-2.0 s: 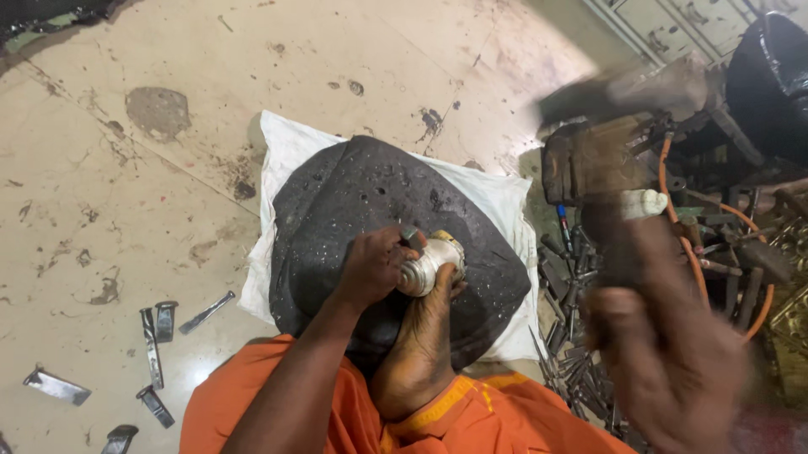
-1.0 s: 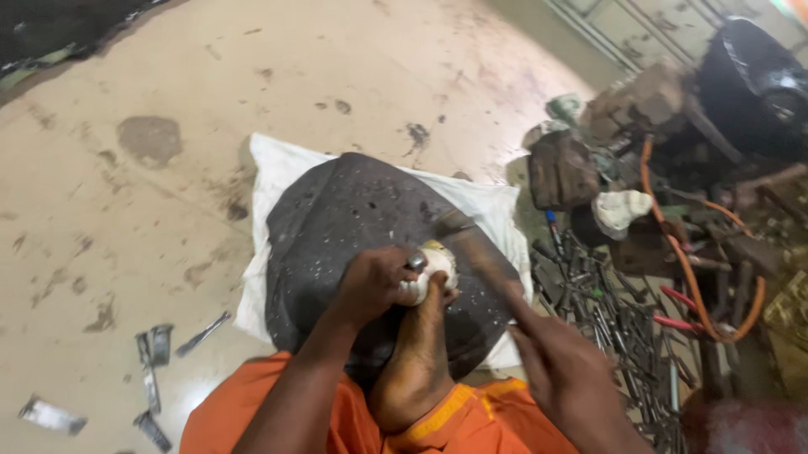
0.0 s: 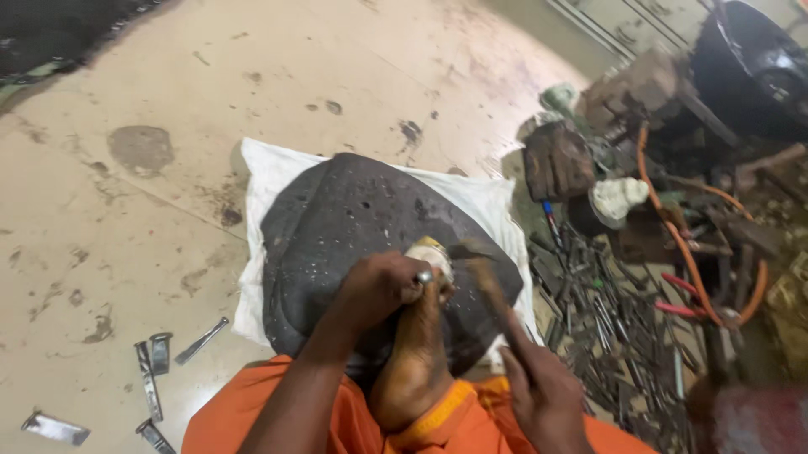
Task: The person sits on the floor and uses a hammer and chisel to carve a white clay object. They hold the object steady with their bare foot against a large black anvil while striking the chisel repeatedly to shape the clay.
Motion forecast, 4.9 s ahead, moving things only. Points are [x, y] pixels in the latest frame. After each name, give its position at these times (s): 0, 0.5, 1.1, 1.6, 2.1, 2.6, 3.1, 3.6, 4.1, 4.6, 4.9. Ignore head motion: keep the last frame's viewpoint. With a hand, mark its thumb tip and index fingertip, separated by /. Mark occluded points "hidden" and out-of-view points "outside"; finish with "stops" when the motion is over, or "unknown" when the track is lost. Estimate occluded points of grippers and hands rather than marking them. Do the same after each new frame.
wooden-handled hammer: [490, 290] [595, 409] [551, 304] [523, 206] [658, 264] [481, 288] [579, 298] [457, 226] [426, 218] [421, 219] [415, 211]
steel chisel: [423, 276] [431, 285] [392, 241] [394, 244] [411, 259] [419, 271] [365, 228] [383, 238] [355, 242] [395, 257] [381, 251]
white ridged clay workpiece: [429, 265] [429, 265] [429, 265] [429, 265] [429, 265] [429, 265] [429, 265] [420, 262] [411, 271] [425, 271] [426, 276]
left hand: [419, 281]/[425, 274] [424, 283]/[438, 275] [395, 251]/[400, 248] [393, 253]/[402, 246] [409, 287]/[413, 255] [413, 277]/[418, 268] [384, 247]/[383, 241] [391, 242]/[388, 234] [366, 229]/[374, 226] [399, 255]/[398, 246] [393, 245]/[392, 243]
right hand: [513, 365]/[525, 329] [541, 385]/[564, 346] [528, 361]/[555, 326] [546, 311]/[559, 252] [551, 333]/[574, 291] [514, 358]/[514, 321] [530, 330]/[555, 301] [435, 253]/[433, 246] [425, 245]/[444, 248] [423, 241]/[443, 244] [415, 235]/[432, 228]

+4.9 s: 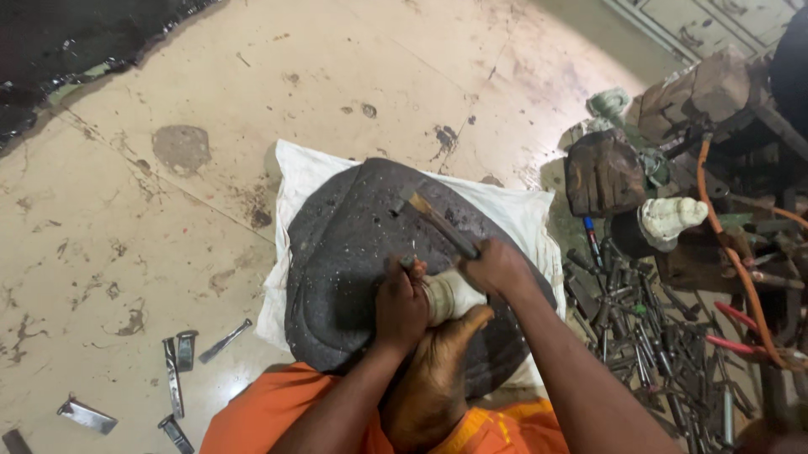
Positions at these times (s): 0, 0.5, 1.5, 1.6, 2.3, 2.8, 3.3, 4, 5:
wooden-handled hammer: [444, 227] [433, 227] [444, 259] [457, 201] [469, 256] [714, 185] [476, 296] [533, 330] [537, 343]
steel chisel: [407, 265] [352, 250] [409, 263] [409, 264] [412, 276] [420, 271] [426, 272] [429, 281] [441, 294]
white ridged clay workpiece: [452, 295] [436, 295] [450, 291] stops
left hand: [419, 260]/[418, 257] [374, 248]/[372, 231] [419, 272]/[425, 263] [418, 271]/[424, 261] [411, 279]/[417, 272] [411, 273]/[420, 274] [418, 275]/[427, 269] [426, 284]/[433, 271] [437, 301]/[441, 288]
right hand: [443, 254]/[461, 246] [427, 251]/[446, 247] [507, 309]/[487, 255] [526, 292]/[513, 234] [550, 331]/[533, 278] [617, 355]/[619, 293] [558, 382]/[545, 322] [566, 398]/[570, 349] [547, 422]/[552, 376]

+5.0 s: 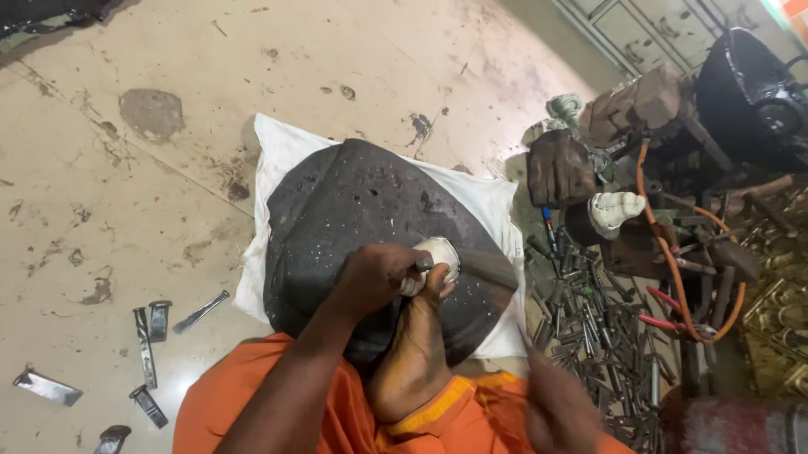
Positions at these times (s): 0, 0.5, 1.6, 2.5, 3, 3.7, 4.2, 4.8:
wooden-handled hammer: [508, 309] [536, 241] [559, 152] [651, 192] [470, 260] [470, 285] [588, 307] [527, 294]
steel chisel: [423, 264] [369, 229] [402, 237] [405, 235] [410, 249] [416, 253] [421, 260] [419, 267]
left hand: [419, 270]/[423, 259] [385, 228]/[388, 225] [400, 244]/[404, 240] [400, 240]/[398, 248] [407, 251]/[409, 250] [410, 260]/[414, 254] [416, 272]/[416, 262] [412, 275]/[421, 268]
right hand: [515, 378]/[521, 337] [539, 322]/[557, 274] [545, 280]/[536, 240] [555, 282]/[565, 228] [512, 328]/[512, 278] [540, 364]/[539, 322] [551, 366]/[556, 340] [534, 367]/[557, 331]

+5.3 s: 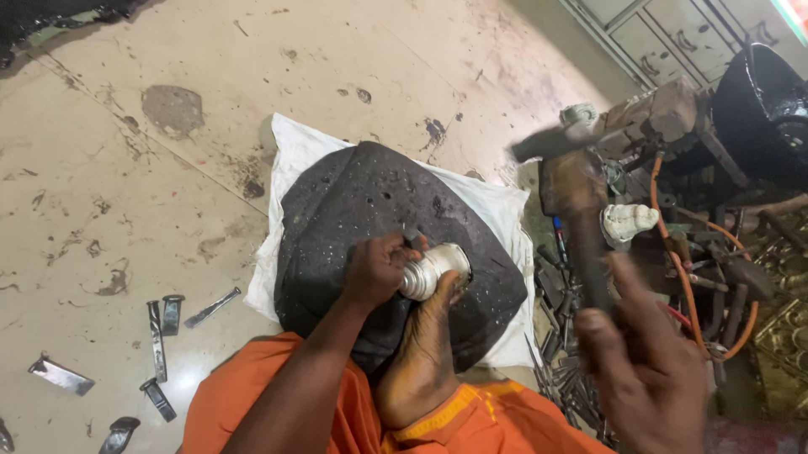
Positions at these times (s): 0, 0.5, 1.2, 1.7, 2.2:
wooden-handled hammer: [581, 214] [559, 233] [490, 227] [451, 214] [455, 201]
steel chisel: [412, 240] [421, 246] [409, 231] [408, 232] [377, 219]
left hand: [406, 246]/[419, 240] [420, 255]/[425, 248] [415, 235]/[419, 233] [414, 235]/[421, 231] [398, 218]/[397, 212]
right hand: [597, 324]/[621, 268] [552, 323]/[564, 275] [460, 250]/[460, 232] [442, 237]/[450, 231] [445, 227]/[455, 227]

